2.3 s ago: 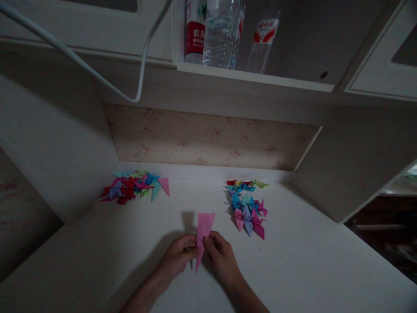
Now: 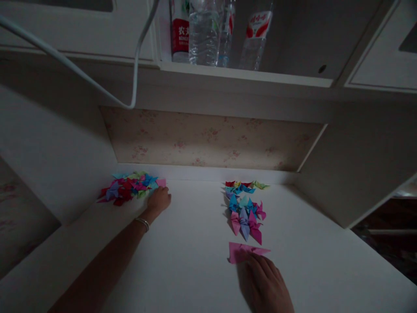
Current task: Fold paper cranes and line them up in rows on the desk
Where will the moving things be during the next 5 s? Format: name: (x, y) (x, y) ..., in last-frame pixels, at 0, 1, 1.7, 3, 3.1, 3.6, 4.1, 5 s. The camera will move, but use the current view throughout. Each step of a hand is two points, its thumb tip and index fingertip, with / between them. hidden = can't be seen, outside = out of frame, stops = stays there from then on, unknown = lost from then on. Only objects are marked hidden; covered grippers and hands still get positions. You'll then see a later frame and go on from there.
pink folded paper triangle: (244, 252) (234, 255) stops
pink folded paper triangle: hidden (168, 214) (190, 236) (259, 253) (257, 251) (257, 251) (251, 254) (251, 251)
right hand: (246, 273)/(245, 259) (206, 258)/(203, 254) unknown

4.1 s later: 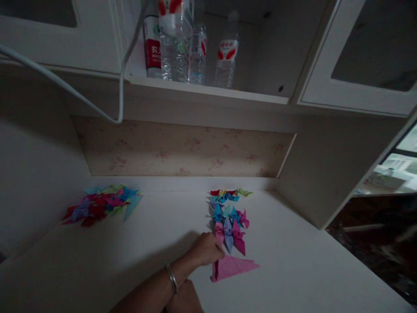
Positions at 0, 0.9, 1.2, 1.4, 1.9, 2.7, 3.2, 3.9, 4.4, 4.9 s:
pink folded paper triangle: (233, 266) (234, 263) (234, 263) (234, 263) (234, 263) (231, 265) (228, 267) (222, 270) stops
light blue folded paper triangle: (132, 205) (132, 205) (132, 205) (132, 205) (132, 205) (132, 205) (132, 205) (130, 206) (137, 204) (141, 206)
left hand: (219, 254)/(223, 256) (218, 252)/(223, 254) (218, 248)/(218, 256) (195, 245)/(195, 259) (156, 259)/(153, 277) (156, 263)/(154, 278) (155, 266)/(156, 279) (129, 247)/(123, 266) unknown
right hand: (158, 304)/(153, 294) (157, 300)/(153, 291) (158, 303)/(152, 296) (158, 303)/(153, 301) (160, 302)/(151, 306) (226, 297)/(221, 273) (215, 297)/(212, 276) (111, 232)/(117, 221) (135, 228)/(134, 227) (142, 219)/(139, 217)

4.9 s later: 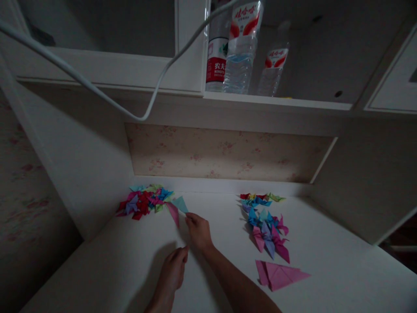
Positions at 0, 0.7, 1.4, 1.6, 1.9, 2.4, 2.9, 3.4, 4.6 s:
light blue folded paper triangle: (180, 205) (196, 242) (207, 254) (211, 259) (236, 263) (293, 270) (283, 274) (288, 277) (291, 277)
left hand: (190, 244)/(184, 259) (194, 249)/(188, 260) (207, 263)/(199, 274) (214, 270)/(209, 279) (223, 285)/(216, 303) (220, 277)/(216, 291) (216, 271)/(212, 286) (216, 269)/(213, 287) (203, 259)/(205, 259)
right hand: (189, 218)/(184, 215) (221, 266)/(214, 256) (223, 262)/(222, 267) (228, 261)/(228, 260) (259, 268)/(260, 258) (313, 263)/(317, 265) (303, 271)/(306, 272) (298, 278)/(304, 287) (215, 258)/(212, 277)

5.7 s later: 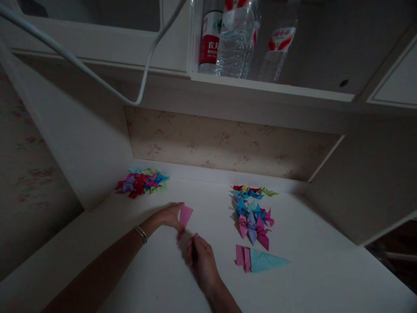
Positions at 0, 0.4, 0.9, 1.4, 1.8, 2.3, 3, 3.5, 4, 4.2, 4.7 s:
pink folded paper triangle: (185, 217) (183, 231) (180, 243) (186, 241) (188, 232) stops
left hand: (182, 233)/(185, 206) (184, 233)/(191, 211) (183, 231)/(182, 228) (185, 230)/(184, 228) (178, 222)/(178, 234) (181, 227)/(180, 234) (182, 229)/(184, 228) (181, 227)/(182, 226) (180, 227)/(179, 233) (181, 228)/(181, 232) (183, 232)/(182, 236)
right hand: (196, 233)/(187, 250) (196, 234)/(186, 249) (199, 233)/(190, 249) (194, 242)/(192, 243) (199, 235)/(197, 236) (201, 235)/(198, 236) (199, 236)/(197, 236) (205, 232)/(206, 230) (212, 228)/(217, 224) (211, 228)/(217, 224) (215, 227)/(212, 226)

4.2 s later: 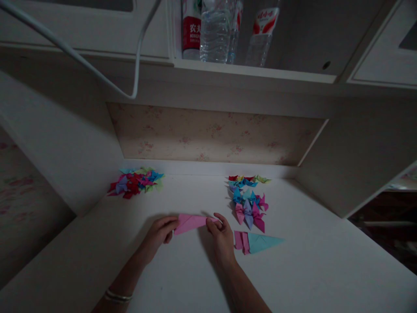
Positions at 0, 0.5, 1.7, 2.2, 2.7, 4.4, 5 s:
pink folded paper triangle: (190, 223) (190, 224) (272, 245) (269, 242) stops
magenta paper crane: (148, 182) (148, 182) (148, 182) (148, 182) (148, 182) (144, 178) (179, 199)
left hand: (179, 221)/(180, 225) (182, 225)/(181, 229) (259, 241)/(261, 246) (254, 238)/(255, 243) (229, 220)/(227, 230) unknown
right hand: (210, 218)/(214, 214) (213, 216)/(210, 216) (186, 240)/(187, 250) (186, 242)/(188, 251) (190, 248)/(187, 249) (143, 182)/(142, 183) (179, 195)/(178, 189)

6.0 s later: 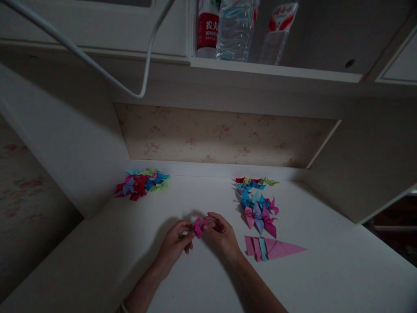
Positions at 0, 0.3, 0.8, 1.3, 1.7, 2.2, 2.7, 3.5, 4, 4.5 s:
magenta paper crane: (200, 227) (199, 225) (200, 229) (203, 230) (196, 240) (197, 239) (194, 234) (200, 229) (278, 211) (287, 207)
left hand: (197, 231)/(194, 227) (194, 231)/(194, 225) (196, 236)/(196, 224) (194, 233)/(194, 225) (194, 234)/(199, 230) (196, 234)/(197, 235) (192, 226)/(186, 223) (185, 222)/(186, 219) (191, 227)/(189, 226) (189, 227)/(188, 228)
right hand: (206, 228)/(208, 216) (202, 229)/(200, 223) (201, 232)/(196, 230) (204, 228)/(201, 234) (197, 237)/(194, 241) (198, 236)/(195, 241) (199, 234)/(196, 236) (205, 228)/(202, 232) (285, 214)/(281, 213) (291, 209)/(289, 208)

